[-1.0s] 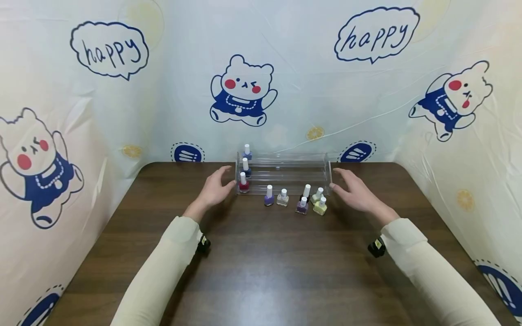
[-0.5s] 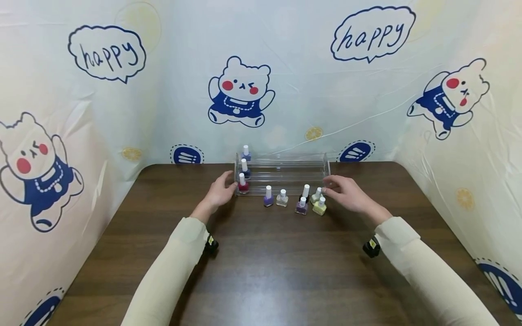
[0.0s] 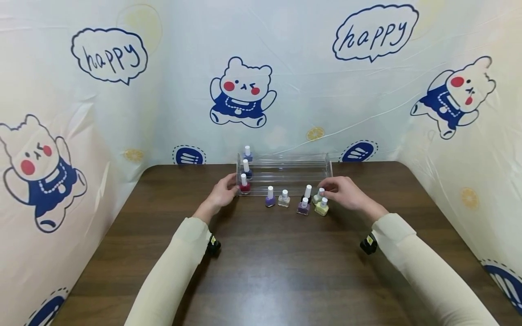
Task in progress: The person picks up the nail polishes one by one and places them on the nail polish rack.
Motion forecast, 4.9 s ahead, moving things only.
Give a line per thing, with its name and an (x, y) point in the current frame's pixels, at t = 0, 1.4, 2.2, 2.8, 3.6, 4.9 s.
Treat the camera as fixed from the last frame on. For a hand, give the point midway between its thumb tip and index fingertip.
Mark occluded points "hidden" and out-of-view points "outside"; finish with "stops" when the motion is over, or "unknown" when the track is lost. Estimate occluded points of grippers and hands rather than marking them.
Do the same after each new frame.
pale green nail polish bottle: (319, 197) (320, 190) (315, 171) (303, 159) (289, 154) (282, 158)
right hand: (312, 191) (313, 186) (308, 167) (295, 154) (281, 150) (277, 149)

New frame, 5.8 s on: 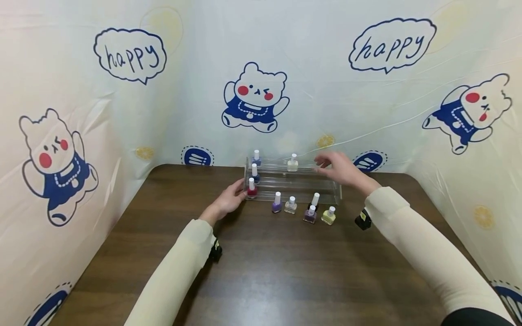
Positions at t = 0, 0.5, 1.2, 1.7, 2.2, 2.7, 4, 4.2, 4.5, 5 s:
yellow nail polish bottle: (329, 216) (329, 216) (329, 216) (329, 216) (329, 215) (329, 215) (332, 205) (332, 203) (332, 199) (330, 194)
right hand: (308, 166) (315, 179) (320, 195) (321, 205) (321, 211) (322, 213) (324, 200) (324, 198) (324, 194) (323, 189)

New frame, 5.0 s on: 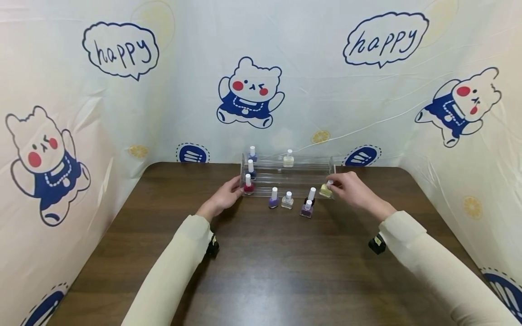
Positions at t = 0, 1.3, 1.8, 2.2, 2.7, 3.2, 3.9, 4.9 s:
yellow nail polish bottle: (326, 189) (327, 182) (326, 180) (326, 176) (325, 168) (324, 165) (321, 158) (319, 161)
right hand: (319, 185) (319, 178) (319, 174) (319, 170) (317, 164) (317, 160) (313, 153) (312, 156)

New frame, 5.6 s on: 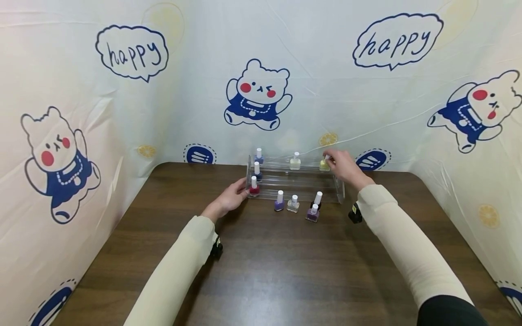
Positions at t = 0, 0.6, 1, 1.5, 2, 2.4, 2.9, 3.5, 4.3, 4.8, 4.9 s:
right hand: (317, 158) (318, 158) (319, 158) (321, 159) (323, 162) (325, 167) (325, 172) (325, 176) (321, 180) stops

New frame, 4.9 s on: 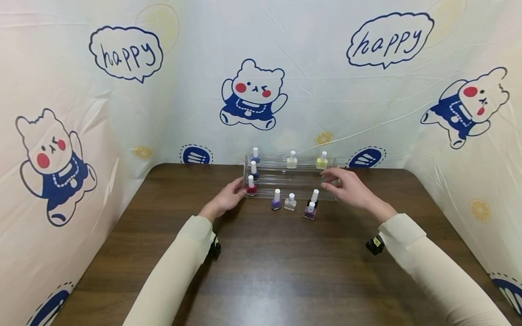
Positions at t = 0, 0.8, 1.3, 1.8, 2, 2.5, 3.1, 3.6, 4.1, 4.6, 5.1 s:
right hand: (314, 181) (309, 186) (307, 188) (306, 191) (305, 192) (305, 194) (305, 195) (306, 194) (306, 192) stops

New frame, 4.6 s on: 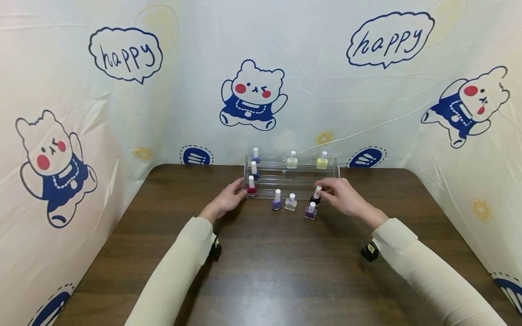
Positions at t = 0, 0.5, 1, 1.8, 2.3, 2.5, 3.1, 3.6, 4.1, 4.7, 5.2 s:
black nail polish bottle: (316, 196) (316, 194) (314, 191) (312, 186) (311, 183) (310, 182) (309, 180) (308, 178) (306, 176) (304, 173) (302, 171)
right hand: (308, 191) (308, 189) (306, 187) (304, 181) (303, 178) (302, 177) (301, 174) (300, 172) (298, 170) (295, 167) (293, 165)

